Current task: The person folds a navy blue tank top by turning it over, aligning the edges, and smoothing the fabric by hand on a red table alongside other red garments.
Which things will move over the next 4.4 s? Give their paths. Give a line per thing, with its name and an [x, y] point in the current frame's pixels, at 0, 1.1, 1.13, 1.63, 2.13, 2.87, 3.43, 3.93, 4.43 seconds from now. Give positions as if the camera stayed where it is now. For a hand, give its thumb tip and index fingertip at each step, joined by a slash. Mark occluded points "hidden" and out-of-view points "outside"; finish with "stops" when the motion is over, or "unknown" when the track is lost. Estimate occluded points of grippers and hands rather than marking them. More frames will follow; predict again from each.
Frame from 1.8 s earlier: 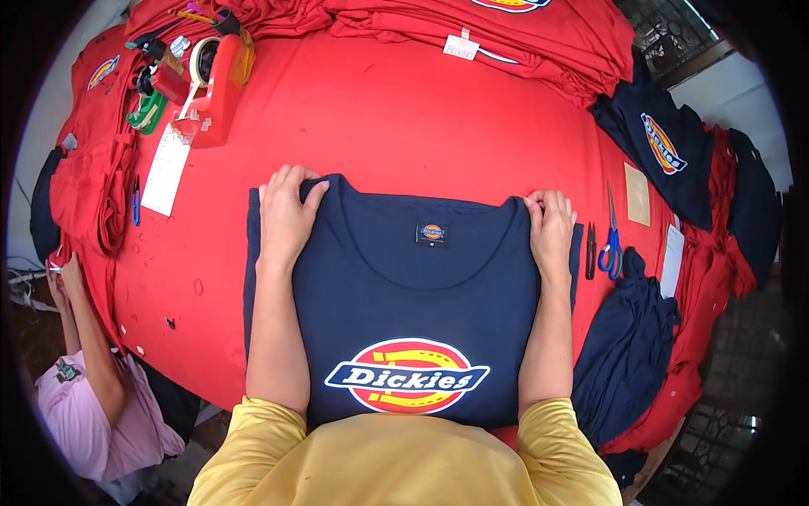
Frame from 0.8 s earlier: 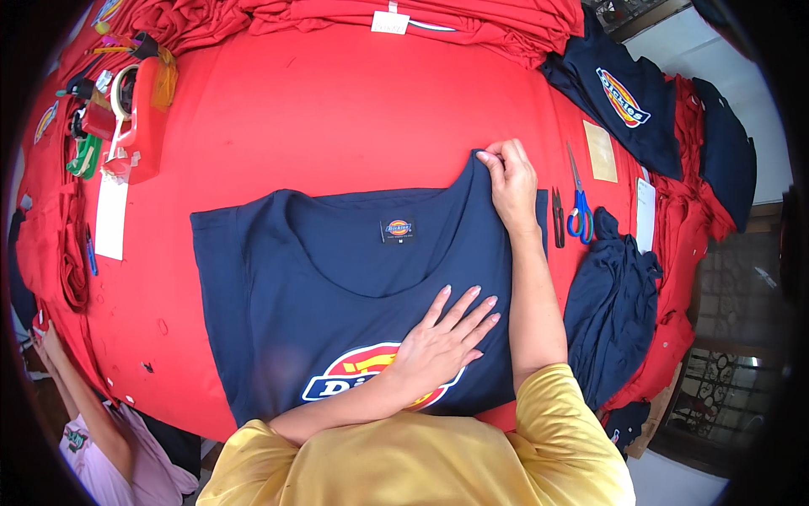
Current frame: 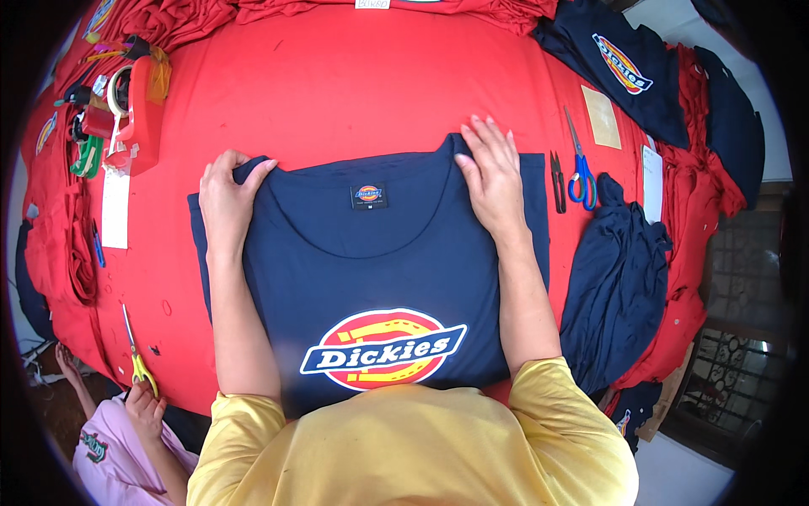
navy Dickies tank top: [377, 285] [381, 281] [381, 283] [464, 499] [716, 53] [632, 62] stops
navy Dickies tank top: [614, 285] [614, 285] [614, 285] [614, 285] [614, 285] [614, 285] [619, 324] [622, 344] [409, 339]
left hand: [265, 162]/[244, 166] [251, 395]/[243, 399] [250, 394]/[243, 398] [135, 478]/[98, 447] unknown
right hand: [463, 154]/[467, 130] [539, 348]/[542, 345] [537, 347]/[542, 345] [669, 409]/[667, 399] unknown

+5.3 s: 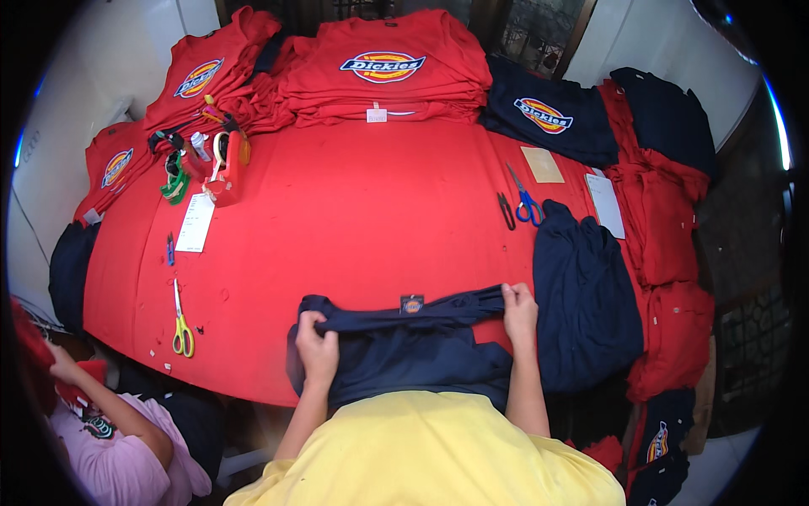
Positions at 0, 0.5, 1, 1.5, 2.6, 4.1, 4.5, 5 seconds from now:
navy Dickies tank top: [411, 344] [429, 364] [470, 478] [548, 503] [548, 468] [488, 464] [524, 463] [531, 473]
left hand: [334, 327]/[327, 322] [375, 371]/[370, 370] [515, 392]/[548, 361] [541, 450]/[544, 426] [435, 385]/[442, 377] [349, 394]/[361, 341] [394, 437]/[397, 412] [441, 435]/[453, 413]
right hand: [501, 286]/[502, 294] [400, 408]/[396, 389] [508, 448]/[567, 372] unknown

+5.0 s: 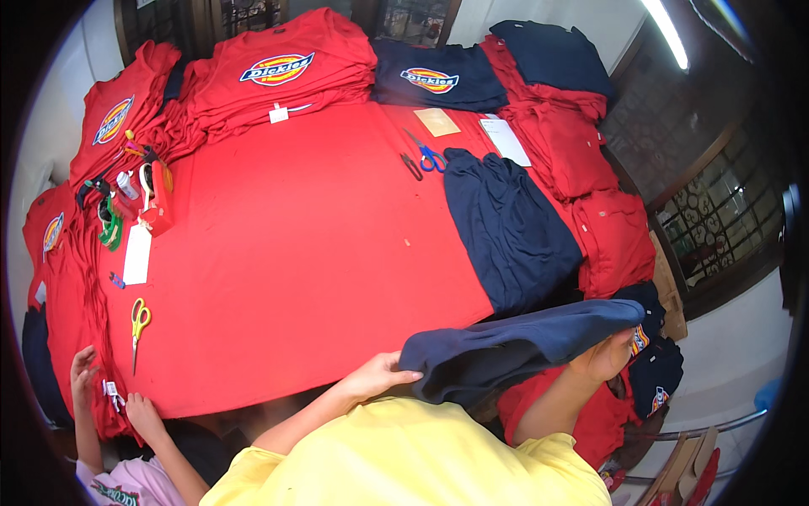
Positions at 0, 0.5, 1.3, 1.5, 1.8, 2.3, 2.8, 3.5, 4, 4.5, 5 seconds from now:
navy Dickies tank top: [506, 352] [395, 374] [334, 293] [334, 292] [329, 282] [332, 283] [331, 278] [336, 273] [335, 294] [311, 227] [314, 271]
left hand: [418, 374]/[421, 352] [267, 400]/[293, 373] [231, 256]/[247, 247] [226, 236]/[249, 230] [216, 228]/[231, 226] [279, 246]/[293, 242] [323, 293]/[329, 263] [356, 303]/[340, 255] [185, 298]/[197, 280] [123, 183]/[154, 148] [228, 244]/[225, 240]
right hand: [627, 342]/[628, 312] [523, 341]/[511, 339] [404, 184]/[374, 202] [383, 189]/[369, 205] [383, 167]/[369, 178] [369, 223]/[355, 216] [380, 267]/[352, 244] [376, 278]/[335, 249] [435, 200]/[425, 201] [437, 83]/[409, 77] [303, 163]/[301, 159]

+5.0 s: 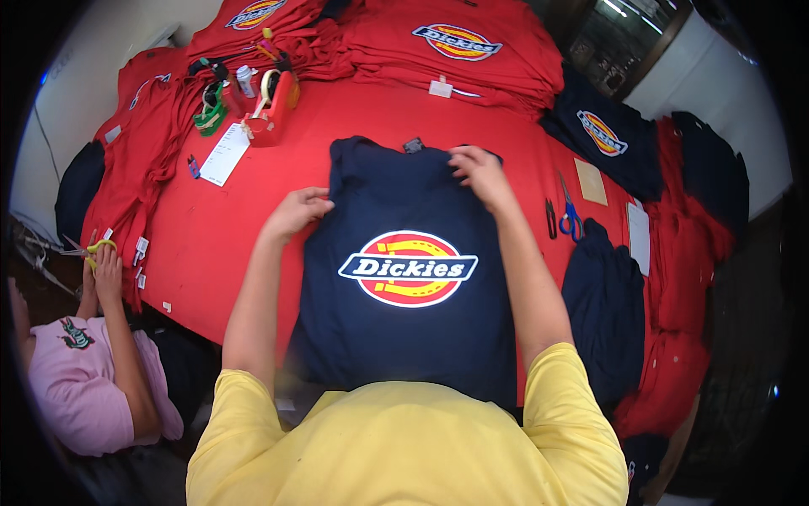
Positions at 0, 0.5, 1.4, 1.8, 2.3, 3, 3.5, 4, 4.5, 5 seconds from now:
navy Dickies tank top: [407, 272] [413, 285] [426, 276] [418, 287] [415, 293] [407, 189] [412, 189] [422, 200] [415, 205] [416, 205]
left hand: [333, 198]/[332, 189] [335, 260]/[348, 249] [347, 277]/[335, 277] [410, 292]/[403, 281] [404, 297]/[397, 282] [298, 119]/[288, 83] [280, 254]/[287, 231] [279, 263]/[271, 260] [265, 264]/[259, 261] [257, 270]/[256, 256]
right hand: [453, 159]/[452, 152] [456, 212]/[454, 199] [512, 262]/[517, 261] [455, 278]/[441, 266] [447, 289]/[444, 277] [557, 163]/[564, 148] [521, 286]/[520, 271] [531, 302]/[534, 289] [512, 280]/[513, 273] [532, 324]/[530, 326]

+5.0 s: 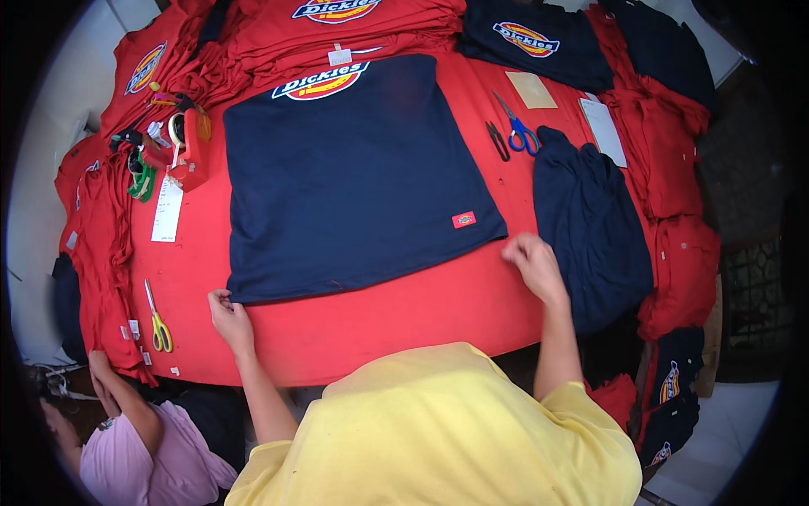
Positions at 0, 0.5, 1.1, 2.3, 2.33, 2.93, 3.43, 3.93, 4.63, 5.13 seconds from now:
navy Dickies tank top: [354, 180] [347, 182] [343, 180] [337, 210] [344, 262] [356, 196] [351, 204] [344, 180] [322, 122] [330, 180]
left hand: [232, 304]/[227, 292] [347, 295]/[347, 279] [256, 271]/[254, 271] [206, 301]/[211, 290] [190, 320]/[194, 307] [282, 269]/[263, 235] [311, 295]/[322, 273] [239, 243]/[265, 251] [113, 244]/[119, 223] [78, 166]/[83, 157]
right hand: [514, 256]/[513, 258] [527, 282]/[535, 288] [494, 213]/[503, 213] [526, 257]/[536, 265] [556, 275]/[561, 280] [469, 193]/[463, 171] [456, 263]/[434, 254] [478, 175]/[469, 185] [606, 87]/[603, 77] [555, 9]/[544, 2]

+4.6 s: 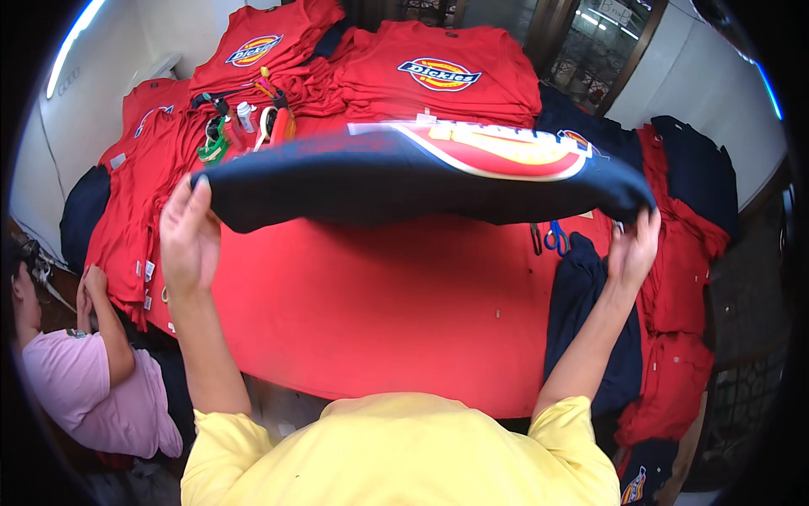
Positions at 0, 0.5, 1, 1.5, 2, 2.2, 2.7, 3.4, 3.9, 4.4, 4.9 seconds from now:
navy Dickies tank top: [423, 177] [405, 224] [410, 212] [404, 302] [399, 302] [404, 299] [399, 306] [402, 302] [404, 312] [395, 306] [401, 301]
left hand: [202, 185]/[216, 171] [184, 98]/[189, 94] [218, 244]/[222, 235] [288, 265]/[285, 269] [324, 247]/[362, 254] [312, 220]/[339, 221] [305, 225]/[307, 224] [334, 206]/[319, 208] [385, 239]/[389, 227] [464, 328]/[474, 297] [326, 198]/[321, 203]
right hand: [633, 206]/[632, 198] [610, 135]/[604, 127] [578, 274]/[575, 266] [523, 282]/[522, 284] [504, 244]/[477, 244] [520, 217]/[483, 218] [503, 222]/[496, 231] [465, 207]/[476, 206] [462, 211]/[472, 210] [458, 194]/[467, 194] [461, 219]/[459, 207]

